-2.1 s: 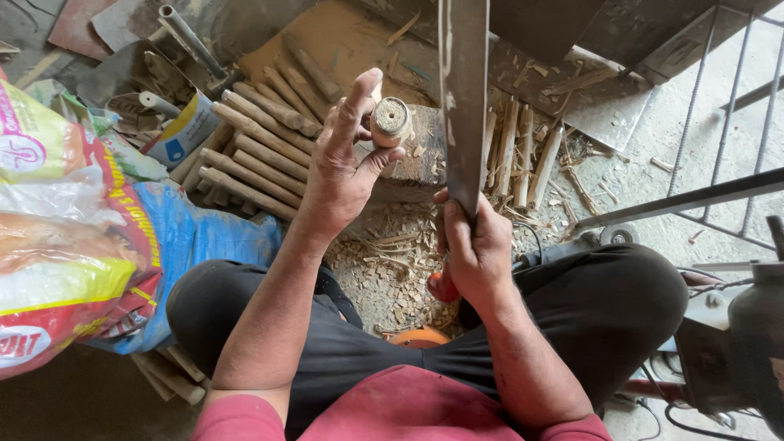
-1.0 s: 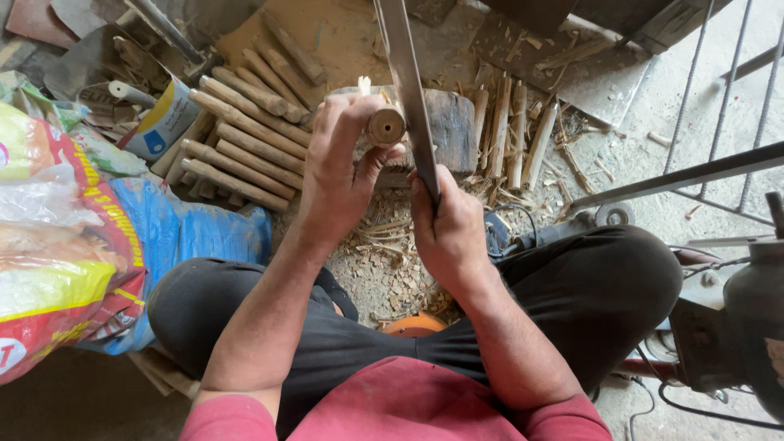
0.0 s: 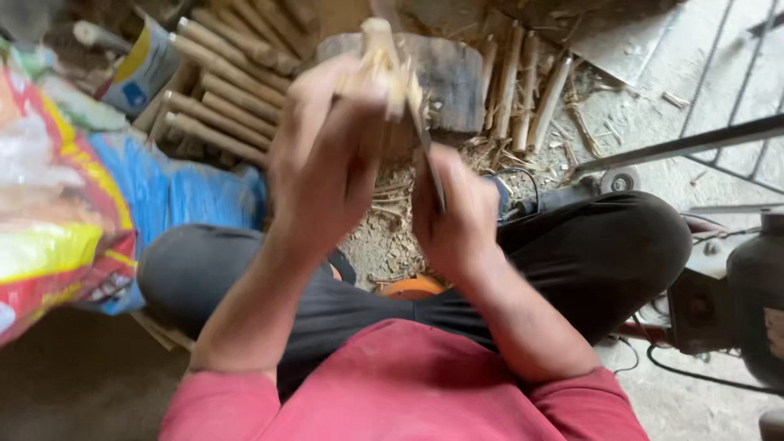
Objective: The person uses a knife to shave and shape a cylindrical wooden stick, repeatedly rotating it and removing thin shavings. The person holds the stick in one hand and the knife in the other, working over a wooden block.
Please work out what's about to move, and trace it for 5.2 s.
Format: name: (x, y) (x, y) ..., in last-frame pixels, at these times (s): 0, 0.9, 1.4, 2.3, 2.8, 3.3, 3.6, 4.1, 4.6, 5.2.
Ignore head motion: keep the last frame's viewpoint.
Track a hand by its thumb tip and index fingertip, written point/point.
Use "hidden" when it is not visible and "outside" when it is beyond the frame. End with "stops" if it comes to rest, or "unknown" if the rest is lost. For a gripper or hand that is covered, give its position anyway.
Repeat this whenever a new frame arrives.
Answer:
cylindrical wooden stick: (377, 88) (341, 101) (334, 93) (349, 72) (342, 70) (354, 82) (344, 85) (348, 87) (348, 85) (339, 80)
large knife with red handle: (418, 123) (388, 111) (382, 95) (383, 75) (395, 91) (440, 80) (386, 91) (375, 96) (409, 107) (398, 95)
left hand: (377, 124)/(368, 85) (361, 119)/(333, 70) (354, 114)/(326, 67) (361, 99)/(335, 51) (359, 95)/(334, 42) (364, 101)/(332, 51) (366, 94)/(339, 40) (354, 85)/(325, 37) (363, 97)/(322, 51) (345, 95)/(302, 41)
right hand: (414, 170)/(414, 152) (401, 177)/(395, 172) (403, 174)/(405, 172) (399, 156)/(404, 154) (398, 158)/(392, 157) (438, 172)/(439, 157) (388, 158)/(386, 152) (400, 154)/(401, 150) (417, 164)/(417, 166) (406, 163)/(404, 163)

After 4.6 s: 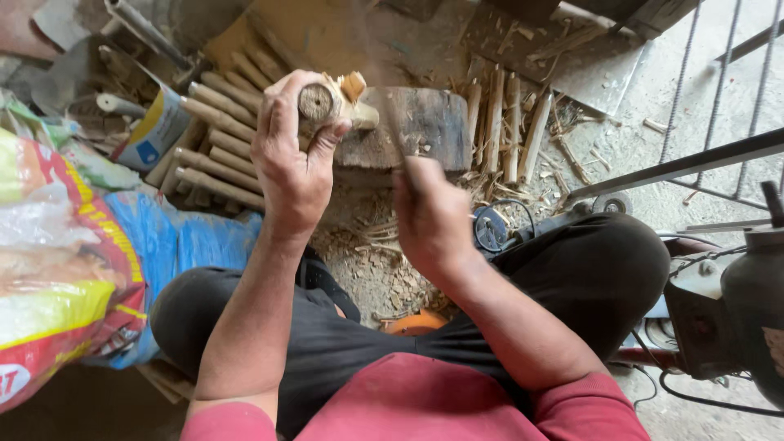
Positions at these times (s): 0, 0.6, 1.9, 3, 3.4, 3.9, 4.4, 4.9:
cylindrical wooden stick: (333, 107) (323, 102) (348, 119) (356, 114) (347, 126) (341, 122) (325, 106) (337, 108)
large knife with red handle: (392, 123) (383, 113) (379, 119) (378, 108) (371, 117) (381, 126) (379, 116) (410, 114)
left hand: (348, 116)/(307, 78) (330, 115)/(289, 70) (370, 135)/(348, 98) (365, 128)/(350, 90) (357, 121)/(337, 80) (350, 149)/(323, 108) (352, 116)/(324, 72) (343, 130)/(310, 93)
right hand: (403, 175)/(403, 177) (395, 175)/(393, 176) (393, 176)/(394, 168) (400, 163)/(401, 155) (399, 170)/(401, 168) (381, 191)/(377, 188) (378, 175)/(379, 181) (406, 173)/(402, 161)

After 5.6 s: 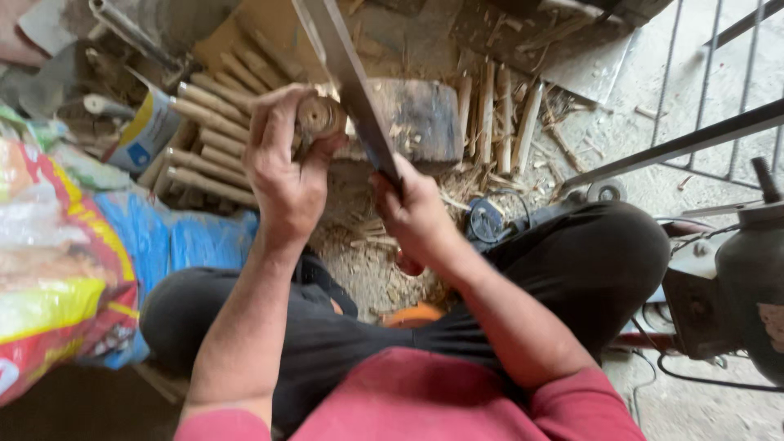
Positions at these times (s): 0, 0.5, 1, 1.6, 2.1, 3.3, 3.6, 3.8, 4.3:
cylindrical wooden stick: (322, 118) (331, 117) (334, 116) (334, 122) (323, 102) (345, 124) stops
large knife with red handle: (363, 116) (364, 121) (361, 122) (364, 124) (362, 114) (379, 117) (378, 117) (367, 117) (369, 116)
left hand: (351, 111)/(316, 73) (344, 118)/(322, 86) (347, 117)/(323, 81) (347, 120)/(318, 80) (345, 107)/(302, 64) (372, 143)/(340, 95) (374, 140)/(346, 101) (372, 143)/(342, 105) (362, 136)/(339, 95)
right hand: (373, 165)/(374, 169) (388, 167)/(387, 163) (384, 170)/(390, 169) (386, 173)/(390, 174) (385, 168)/(394, 171) (391, 177)/(388, 171) (390, 175)/(390, 170) (390, 186)/(389, 177) (389, 174)/(393, 170)

